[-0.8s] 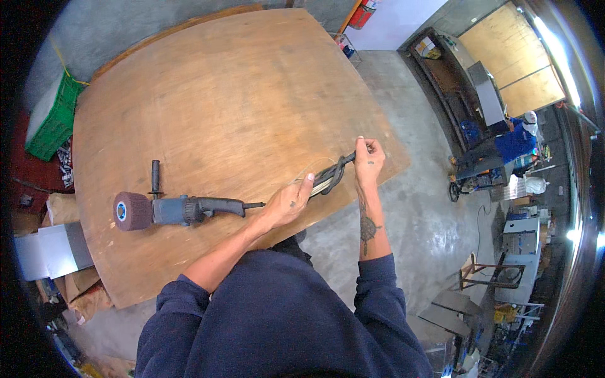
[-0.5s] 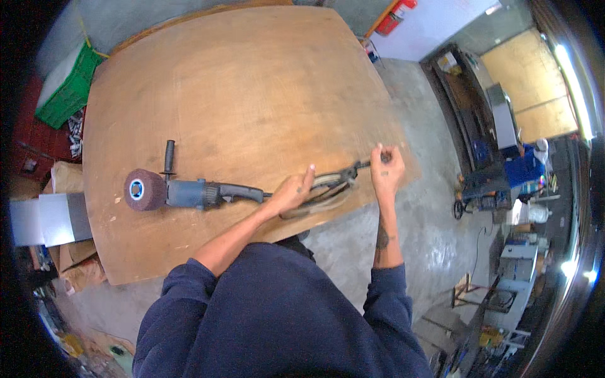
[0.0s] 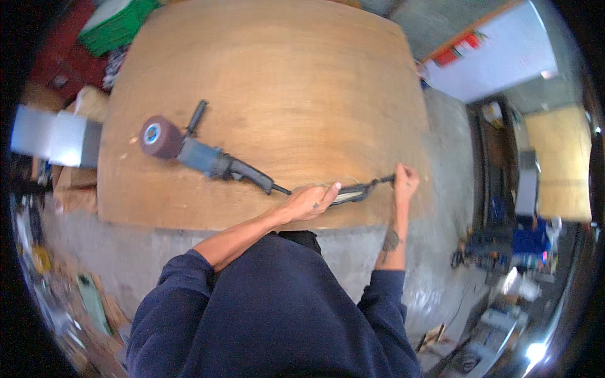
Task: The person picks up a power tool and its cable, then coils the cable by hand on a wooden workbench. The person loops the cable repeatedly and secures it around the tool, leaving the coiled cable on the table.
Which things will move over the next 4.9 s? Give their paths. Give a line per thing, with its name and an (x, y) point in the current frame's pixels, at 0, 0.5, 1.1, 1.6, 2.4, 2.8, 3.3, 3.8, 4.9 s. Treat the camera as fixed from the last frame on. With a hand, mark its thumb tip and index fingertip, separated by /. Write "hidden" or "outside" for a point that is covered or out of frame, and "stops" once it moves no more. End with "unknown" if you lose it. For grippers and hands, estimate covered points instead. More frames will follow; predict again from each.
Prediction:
blue power sander with abrasive drum: (201, 158) (201, 158) (201, 158) (202, 157) (192, 190) (201, 188) (196, 195) (200, 191) (193, 202)
coiled black and beige power cable: (344, 195) (338, 185) (301, 180) (331, 181) (249, 179) (238, 177) (235, 177) (247, 172) (227, 179)
left hand: (338, 186)/(323, 202) (322, 164)/(313, 196) (196, 165)/(215, 163) (239, 154)/(240, 156) (210, 220)/(217, 218) (218, 223)/(235, 228) (226, 191)/(205, 184) (229, 172)/(230, 179) (210, 191)/(212, 193)
right hand: (399, 162)/(398, 168) (382, 163)/(351, 147) (344, 118)/(346, 141) (395, 151)/(384, 171) (214, 135)/(230, 143) (202, 170)/(217, 154) (204, 176)/(219, 163) (241, 134)/(238, 125) (220, 142)/(208, 143)

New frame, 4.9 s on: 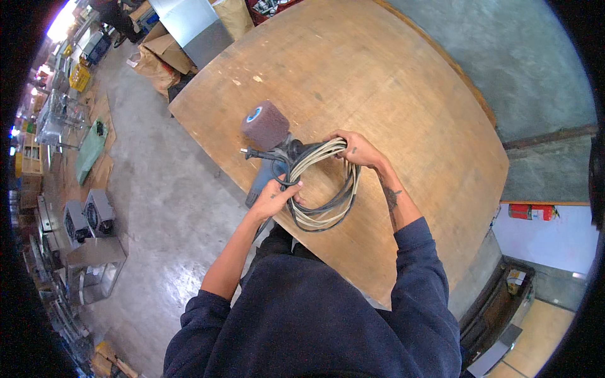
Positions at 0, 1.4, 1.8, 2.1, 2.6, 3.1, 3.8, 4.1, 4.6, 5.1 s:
blue power sander with abrasive drum: (269, 172) (270, 173) (272, 173) (272, 174) (273, 178) (273, 177) (269, 180) (270, 180) (262, 181) (216, 190)
coiled black and beige power cable: (321, 185) (280, 179) (279, 176) (279, 179) (277, 184) (276, 186) (279, 196) (279, 197) (268, 191) (224, 205)
left hand: (301, 183)/(300, 185) (256, 173)/(261, 185) (258, 174)/(262, 188) (256, 177)/(259, 191) (264, 154)/(270, 138) (263, 157)/(273, 140) (274, 164)/(269, 140) (273, 163)/(269, 144) (200, 256)/(194, 250) (268, 319)/(270, 318)
right hand: (339, 152)/(328, 144) (294, 141)/(291, 132) (292, 140)/(293, 130) (296, 144)/(291, 134) (298, 145)/(295, 137) (297, 153)/(293, 145) (275, 156)/(279, 138) (276, 156)/(283, 138) (277, 132)/(279, 141) (196, 131)/(203, 139)

